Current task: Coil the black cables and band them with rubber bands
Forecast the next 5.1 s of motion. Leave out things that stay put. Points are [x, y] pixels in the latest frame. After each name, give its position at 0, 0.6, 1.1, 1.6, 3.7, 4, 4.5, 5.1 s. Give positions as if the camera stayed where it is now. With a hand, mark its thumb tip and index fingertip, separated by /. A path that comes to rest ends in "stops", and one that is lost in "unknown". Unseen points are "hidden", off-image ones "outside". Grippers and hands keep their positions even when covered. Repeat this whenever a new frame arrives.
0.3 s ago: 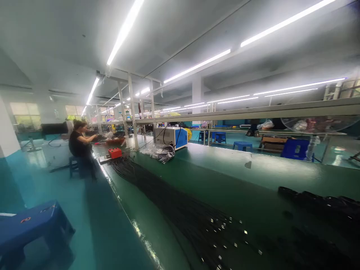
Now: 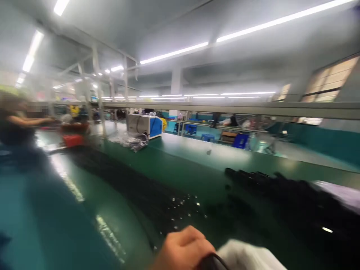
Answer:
black cable: [211, 262] [203, 255] [204, 255] [209, 257] [204, 250] [210, 246] [224, 248] [214, 249]
left hand: [204, 259]/[218, 262] [195, 240]/[207, 249] [193, 238]/[196, 234] [194, 234]/[194, 229] outside/[208, 242] [195, 253]/[200, 260] [211, 226]/[208, 223] [197, 230]/[213, 233]

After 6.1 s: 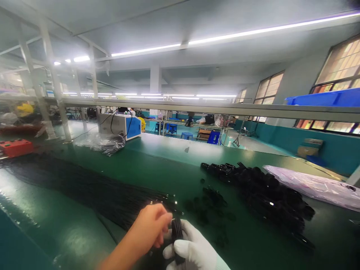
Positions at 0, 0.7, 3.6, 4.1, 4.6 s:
black cable: hidden hidden [108, 185] [116, 190] [200, 249]
left hand: [175, 219]/[171, 226] [161, 234]/[173, 225] [119, 178]/[118, 174] [124, 179]/[133, 176] [153, 194]/[164, 185]
right hand: [176, 246]/[169, 227] [173, 263]/[165, 230] unknown

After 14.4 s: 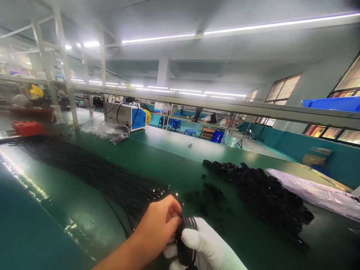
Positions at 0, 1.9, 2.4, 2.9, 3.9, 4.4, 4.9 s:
black cable: [187, 240] [206, 211] [196, 220] [183, 232] [199, 229] [189, 231] [186, 230]
left hand: [178, 219]/[180, 216] [203, 220]/[193, 221] unknown
right hand: [184, 234]/[170, 233] [193, 211]/[195, 206] unknown

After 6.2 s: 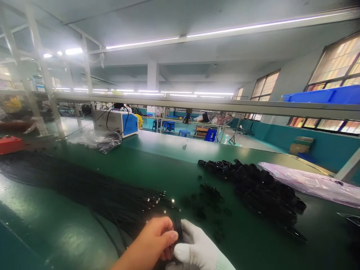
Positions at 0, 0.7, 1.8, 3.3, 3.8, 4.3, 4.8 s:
black cable: hidden hidden hidden hidden [104, 210] [176, 243] [189, 241]
left hand: [175, 233]/[173, 238] [166, 221]/[177, 220] [167, 230]/[178, 214] [132, 216]/[139, 216] [102, 212]/[111, 210] [174, 229]/[179, 231] [190, 221]/[190, 235]
right hand: [177, 253]/[169, 233] [177, 242]/[167, 224] [182, 223]/[167, 230] unknown

